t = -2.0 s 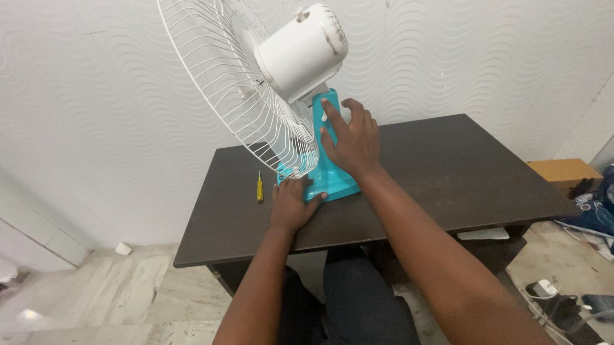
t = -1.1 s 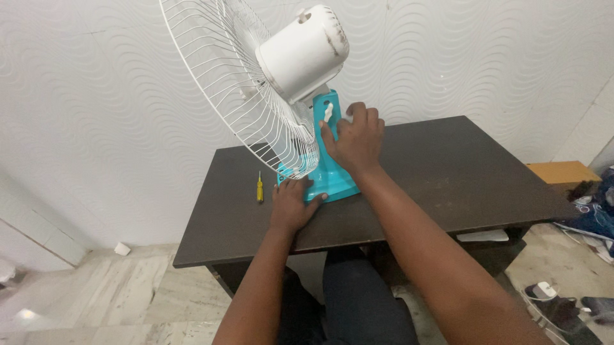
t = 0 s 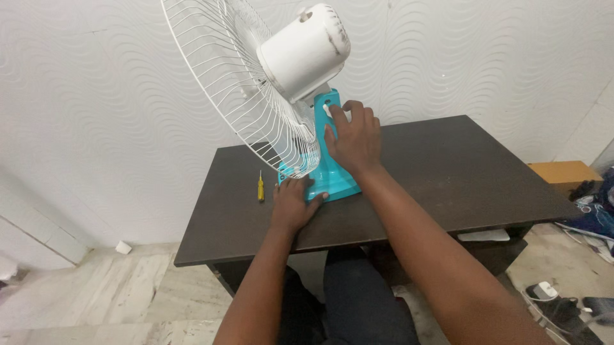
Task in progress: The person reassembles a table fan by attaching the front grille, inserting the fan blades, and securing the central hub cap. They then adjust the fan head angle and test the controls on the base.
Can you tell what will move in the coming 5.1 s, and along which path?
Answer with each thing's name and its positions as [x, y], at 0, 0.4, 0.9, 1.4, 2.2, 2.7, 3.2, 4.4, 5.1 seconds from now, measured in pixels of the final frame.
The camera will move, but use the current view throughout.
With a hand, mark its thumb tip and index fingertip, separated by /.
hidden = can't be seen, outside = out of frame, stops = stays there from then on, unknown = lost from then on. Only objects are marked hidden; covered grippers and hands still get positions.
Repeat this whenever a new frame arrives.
right hand: [329, 129]/[332, 108] [334, 122]/[334, 105] [333, 132]/[325, 116] [327, 125]/[330, 107] [324, 126]/[339, 127] [326, 124]/[330, 101] [321, 124]/[327, 110] [328, 135]/[322, 114] [335, 111]/[335, 125]

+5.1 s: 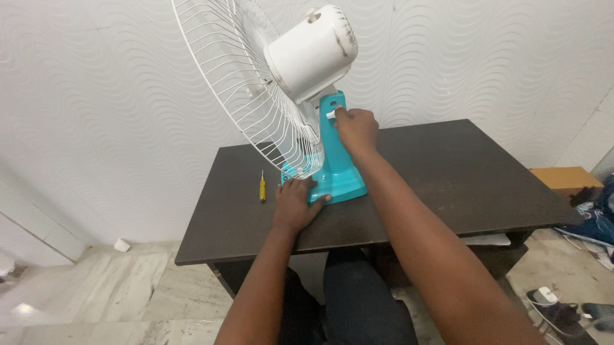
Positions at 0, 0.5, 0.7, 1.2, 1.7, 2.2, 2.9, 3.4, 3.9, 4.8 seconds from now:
left hand: [332, 197]/[314, 182] [331, 198]/[314, 179] [326, 201]/[314, 182] [320, 192]/[314, 176] [318, 189]/[307, 178] [316, 188]/[306, 174] [320, 191]/[313, 182] stops
right hand: [339, 112]/[338, 126] [336, 179]/[346, 177] [329, 192]/[342, 173] [343, 181]/[348, 166] [337, 183]/[355, 167] [326, 196]/[344, 167] [332, 201]/[341, 169] [340, 197]/[338, 172] [333, 196]/[335, 173] [336, 191]/[336, 171]

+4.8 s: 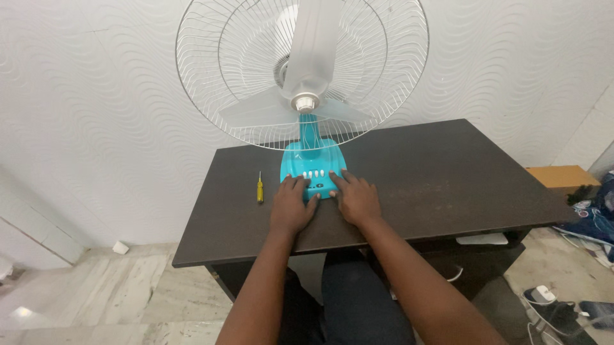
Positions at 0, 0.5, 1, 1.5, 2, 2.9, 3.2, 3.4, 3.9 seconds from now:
left hand: [317, 195]/[307, 181] [314, 197]/[308, 180] [310, 197]/[306, 183] [299, 181]/[296, 173] [249, 190]/[274, 171] [250, 188]/[278, 169] [251, 187]/[279, 168] stops
right hand: [332, 192]/[332, 172] [334, 194]/[334, 174] [332, 192]/[334, 172] [327, 186]/[329, 174] [380, 168]/[347, 164] [380, 169]/[346, 164] stops

